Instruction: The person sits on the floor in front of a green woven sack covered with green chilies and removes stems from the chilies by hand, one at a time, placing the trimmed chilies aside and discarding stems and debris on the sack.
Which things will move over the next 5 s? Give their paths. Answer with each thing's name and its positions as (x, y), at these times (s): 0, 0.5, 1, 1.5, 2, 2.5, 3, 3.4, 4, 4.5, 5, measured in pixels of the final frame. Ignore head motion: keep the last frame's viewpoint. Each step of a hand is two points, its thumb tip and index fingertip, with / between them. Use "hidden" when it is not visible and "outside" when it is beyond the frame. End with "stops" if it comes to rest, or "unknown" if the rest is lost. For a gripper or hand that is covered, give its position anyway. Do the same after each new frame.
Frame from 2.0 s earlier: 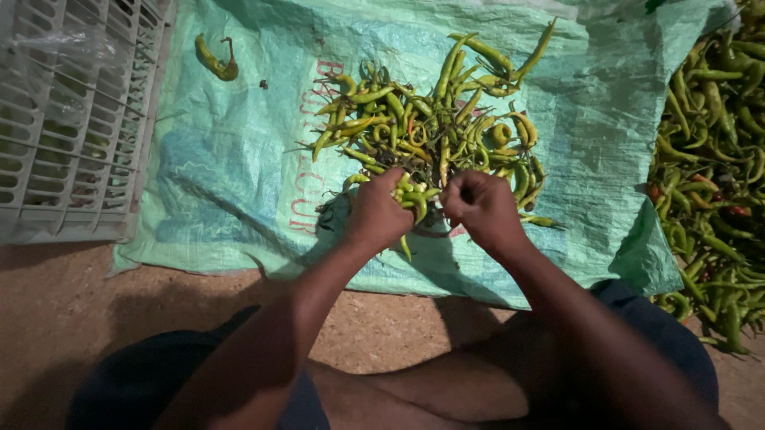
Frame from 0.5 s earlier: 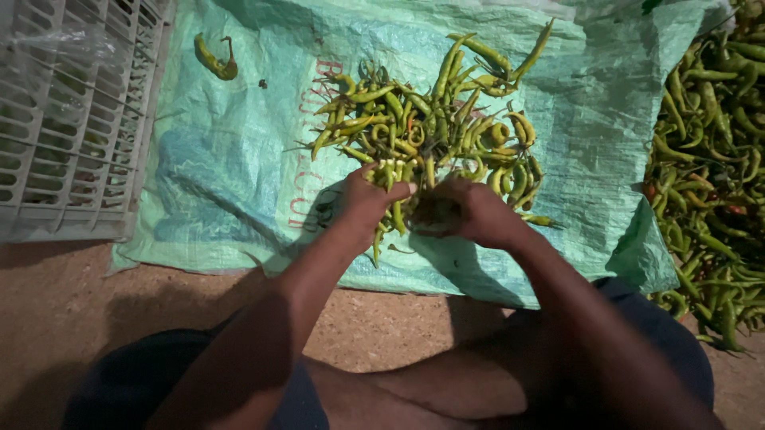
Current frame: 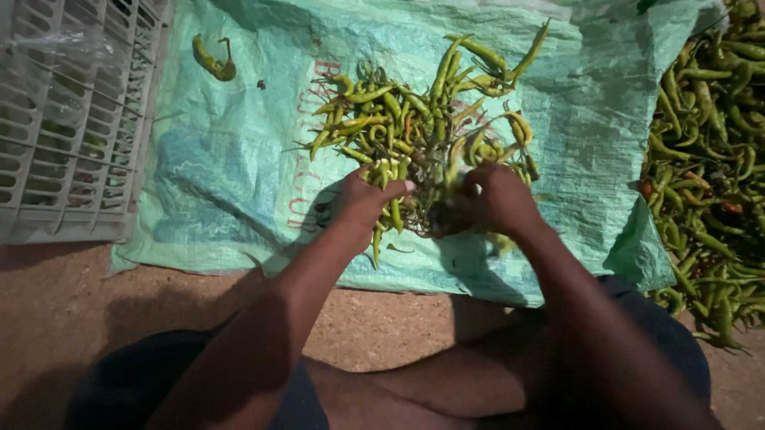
bunch of green chilies: (390, 191) (392, 193) (392, 195) (406, 201) (408, 196) (395, 192) (405, 197) (411, 198) (398, 189) (411, 208) (413, 215)
left hand: (409, 188)/(402, 173) (410, 190)/(402, 176) (410, 192)/(409, 179) (425, 208)/(421, 194) (431, 208)/(419, 186) (416, 192)/(416, 178) (425, 205)/(428, 186) (433, 211)/(423, 185) (415, 188)/(417, 168) (424, 214)/(436, 202) (426, 227)/(441, 216)
right hand: (457, 202)/(466, 188) (444, 209)/(438, 195) (438, 202)/(435, 184) (438, 199)/(437, 189) (454, 182)/(460, 182) (447, 235)/(437, 219) (459, 173)/(455, 172) (459, 178)/(465, 180) (437, 240)/(433, 229) (463, 181)/(464, 178) (456, 193)/(460, 193)

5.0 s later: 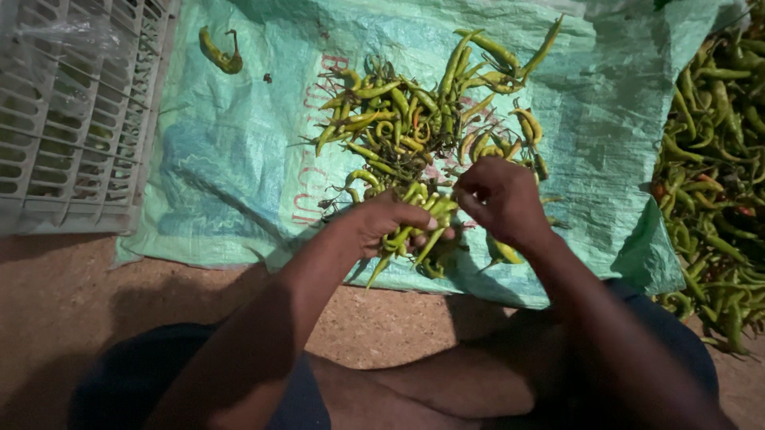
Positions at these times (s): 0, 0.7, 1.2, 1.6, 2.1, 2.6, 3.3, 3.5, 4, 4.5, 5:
bunch of green chilies: (418, 213) (401, 184) (401, 179) (380, 165) (403, 174) (411, 183) (404, 182) (404, 178) (429, 210) (438, 214) (431, 216)
plump yellow-green chili: (504, 250) (504, 250) (504, 250) (504, 250) (504, 250) (504, 250) (504, 250) (508, 250) (457, 193) (448, 190) hidden
left hand: (431, 224)/(446, 214) (416, 192)/(409, 177) (419, 193)/(406, 174) (400, 172)/(382, 152) (421, 185)/(418, 170) (424, 192)/(430, 174) (420, 188)/(433, 170) (418, 185)/(430, 169) (432, 230)/(459, 199) (441, 237)/(431, 197) (439, 239)/(432, 206)
right hand: (462, 191)/(467, 191) (420, 217)/(425, 207) (431, 212)/(442, 213) (479, 165)/(489, 175) (504, 181)/(520, 185) (473, 180)/(473, 172) (469, 197)/(468, 203) (494, 232)/(516, 221) (466, 202)/(470, 193) (466, 182)/(458, 187) (468, 186)/(467, 182)

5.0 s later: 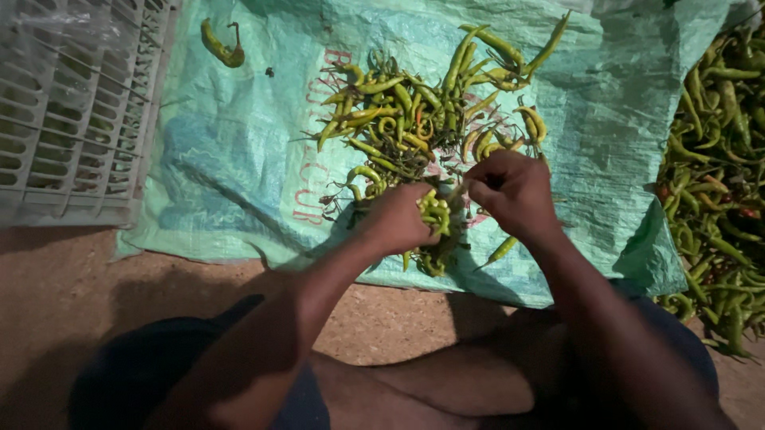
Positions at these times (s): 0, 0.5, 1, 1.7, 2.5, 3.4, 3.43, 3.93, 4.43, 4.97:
bunch of green chilies: (433, 214) (426, 189) (414, 174) (403, 173) (424, 196) (387, 164) (386, 162) (411, 180) (411, 185) (387, 139)
short green chili: (503, 248) (491, 226) (484, 212) (454, 186) (444, 193) hidden hidden hidden hidden hidden
left hand: (440, 237)/(434, 204) (436, 209)/(427, 178) (424, 190)/(424, 171) (416, 181)/(417, 174) (443, 204)/(443, 195) (401, 164)/(392, 150) (401, 164)/(393, 150) (428, 189)/(419, 163) (434, 196)/(422, 166) (418, 146)/(396, 118)
right hand: (470, 184)/(469, 180) (485, 257)/(502, 252) (475, 242)/(498, 233) (485, 190)/(485, 194) (467, 188)/(466, 190) (436, 219)/(449, 216) (443, 212)/(453, 209) (435, 193)/(443, 202) (428, 209)/(433, 205) (427, 210)/(443, 213)

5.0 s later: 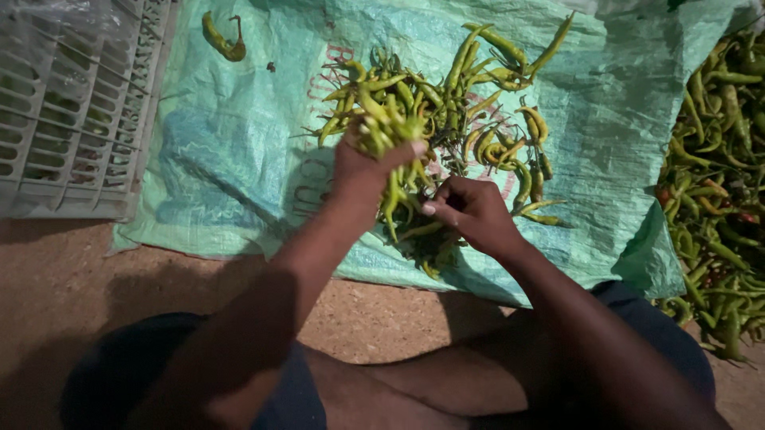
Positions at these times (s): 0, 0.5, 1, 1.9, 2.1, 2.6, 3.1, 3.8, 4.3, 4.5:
small bunch of green chilies: hidden hidden hidden hidden hidden (426, 134) (429, 196) (433, 193) (437, 180) (441, 187)
right hand: (427, 209)/(443, 213) (436, 194)/(451, 201) (438, 192)/(455, 196) (437, 192)/(453, 197) (439, 192)/(454, 195) (448, 179)/(455, 180) (455, 187)/(448, 180) (456, 199)/(461, 194) (491, 161)/(482, 161) (462, 183)/(457, 174)

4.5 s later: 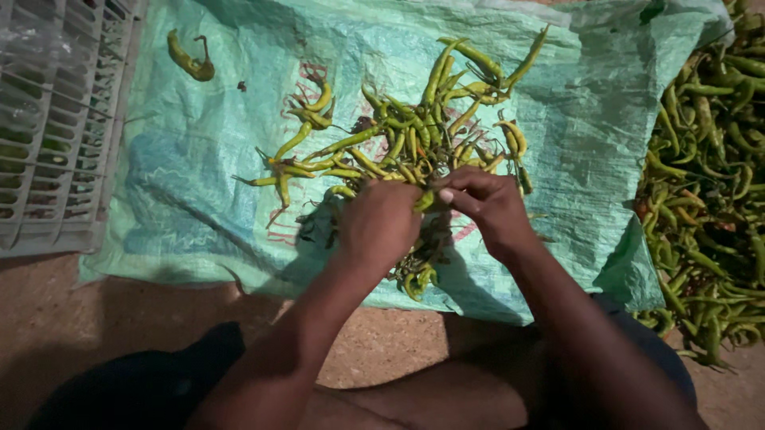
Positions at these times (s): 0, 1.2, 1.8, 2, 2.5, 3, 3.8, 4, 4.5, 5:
small bunch of green chilies: (423, 201) (392, 185) (385, 194) (379, 192) (386, 190) (391, 192) (359, 184) (363, 169) (391, 194) (380, 200)
long green chili: (530, 57) (530, 57) (530, 57) (530, 57) (530, 57) (520, 98) (503, 167) (455, 169) (412, 188) (408, 190)
left hand: (413, 211)/(412, 206) (388, 166)/(394, 150) (370, 143)/(384, 164) (357, 143)/(369, 159) (375, 154)/(384, 161) (383, 157)/(394, 158) (380, 170)/(378, 173) (387, 160)/(380, 164) (412, 190)/(410, 179) (401, 181)/(402, 173)
right hand: (445, 195)/(439, 186) (412, 223)/(413, 224) (430, 224)/(431, 218) (439, 202)/(453, 204) (476, 119)/(519, 96) (451, 74)/(472, 59) (484, 185)/(482, 175) (460, 195)/(462, 181) (448, 214)/(449, 202) (454, 201)/(452, 200)

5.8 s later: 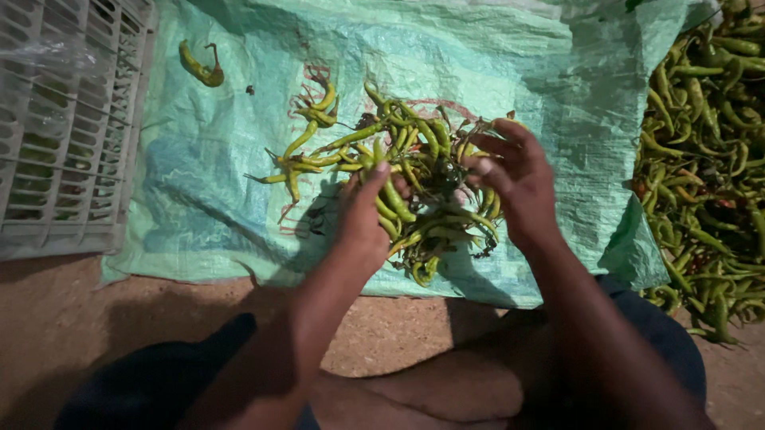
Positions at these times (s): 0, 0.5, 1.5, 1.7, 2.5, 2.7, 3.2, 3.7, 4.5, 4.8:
small bunch of green chilies: (387, 198) (383, 200) (417, 209) (413, 205) (406, 210) (417, 217) (393, 204) (391, 202) (411, 204) (409, 216)
slim green chili: hidden hidden hidden hidden (443, 207) (438, 224) (396, 183) hidden hidden hidden
left hand: (389, 167)/(388, 167) (383, 171)/(393, 171) (432, 206)/(437, 199) (423, 193)/(432, 188) (427, 199)/(424, 193) (433, 209)/(439, 197) (406, 190)/(406, 188) (408, 195)/(409, 190) (432, 208)/(427, 192) (430, 203)/(435, 195)
right hand: (492, 163)/(499, 147) (454, 212)/(457, 197) (472, 172)/(490, 179) (471, 179)/(483, 180) (459, 187)/(453, 191) (452, 194)/(447, 186) (441, 229)/(454, 207) (447, 228)/(456, 218) (462, 197)/(458, 178) (445, 209)/(448, 197)

